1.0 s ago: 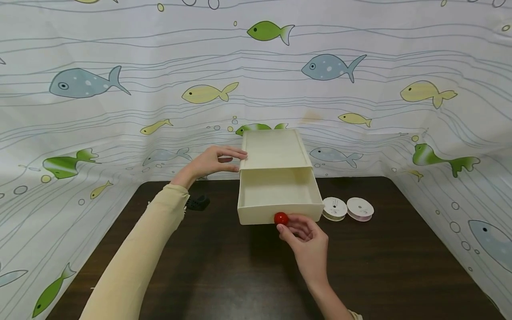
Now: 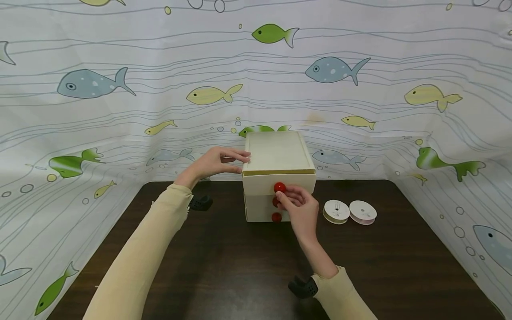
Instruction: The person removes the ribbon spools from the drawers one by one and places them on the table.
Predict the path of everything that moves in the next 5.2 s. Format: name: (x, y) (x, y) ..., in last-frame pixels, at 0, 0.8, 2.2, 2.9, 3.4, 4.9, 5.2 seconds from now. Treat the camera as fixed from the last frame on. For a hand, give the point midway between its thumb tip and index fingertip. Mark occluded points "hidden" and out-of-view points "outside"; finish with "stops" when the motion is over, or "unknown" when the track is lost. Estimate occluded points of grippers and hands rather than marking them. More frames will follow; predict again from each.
cream drawer with red knob: (277, 201) (277, 201) (277, 200) (277, 201) (279, 206) (281, 224) (282, 227)
right hand: (276, 191) (279, 188) (273, 204) (273, 203) (275, 213) (277, 255) (278, 260)

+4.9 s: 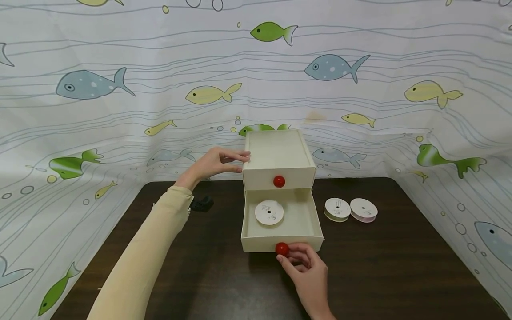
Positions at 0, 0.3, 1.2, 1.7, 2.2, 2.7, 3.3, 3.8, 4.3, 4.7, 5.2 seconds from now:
white spool of pale ribbon: (269, 212) (269, 212) (269, 212) (269, 212) (269, 212) (269, 212) (268, 218) (266, 218) (272, 214) (292, 207) (321, 195)
right hand: (278, 254) (280, 259) (296, 250) (291, 224) (271, 212) (259, 214) (260, 228) (259, 226) (261, 222) (280, 214) (313, 200)

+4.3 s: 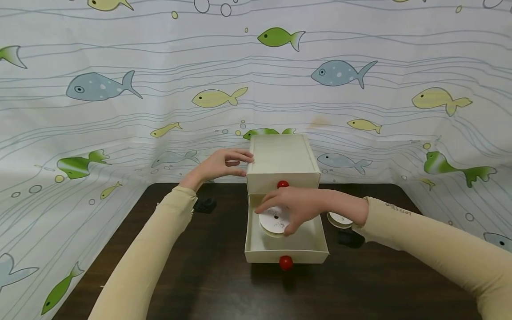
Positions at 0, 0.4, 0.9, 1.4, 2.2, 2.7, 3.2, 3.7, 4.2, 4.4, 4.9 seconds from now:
white spool of pale ribbon: (276, 220) (296, 212) (326, 202) (349, 200) (350, 224) (348, 235) (349, 239) stops
right hand: (265, 226) (284, 219) (317, 206) (340, 203) (346, 226) (343, 237) (344, 241) (345, 243) (347, 244) (347, 244) (352, 234)

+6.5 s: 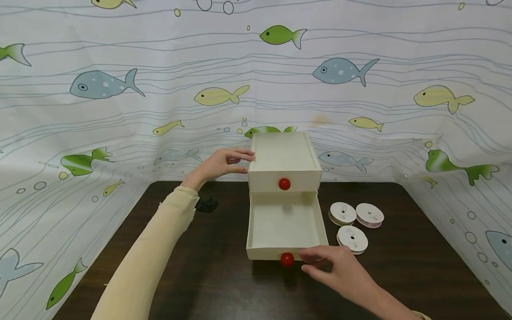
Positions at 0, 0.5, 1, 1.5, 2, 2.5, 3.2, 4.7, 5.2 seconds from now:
cream drawer with red knob: (287, 228) (287, 228) (287, 228) (285, 223) (285, 216) (284, 213) (284, 209) (283, 201) (283, 200)
right hand: (295, 266) (289, 268) (287, 267) (285, 255) (286, 238) (285, 229) (285, 222) (283, 205) (283, 205)

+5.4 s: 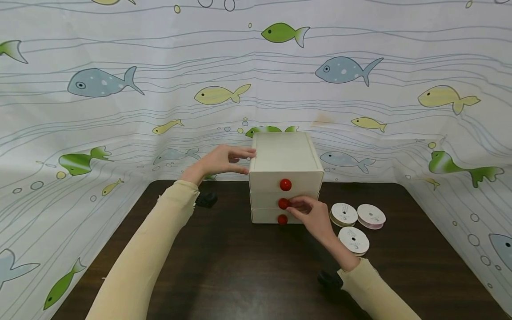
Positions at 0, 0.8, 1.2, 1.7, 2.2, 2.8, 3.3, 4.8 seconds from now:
cream drawer with red knob: (282, 217) (282, 217) (282, 217) (282, 217) (282, 217) (282, 217) (284, 224) (285, 241)
right hand: (284, 207) (282, 221) (279, 222) (278, 223) (278, 223) (277, 222) (279, 235) (280, 274)

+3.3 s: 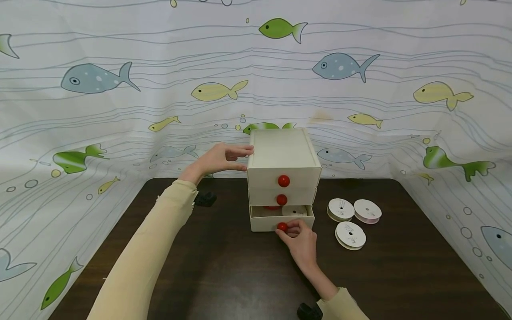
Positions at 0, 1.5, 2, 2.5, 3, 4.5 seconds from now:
cream drawer with red knob: (282, 220) (283, 237) (284, 241) stops
spool of bright pink ribbon: (272, 208) (272, 208) (272, 208) (272, 208) (272, 208) (273, 230)
right hand: (277, 231) (278, 269) (281, 276) (282, 283) (282, 276) (265, 233)

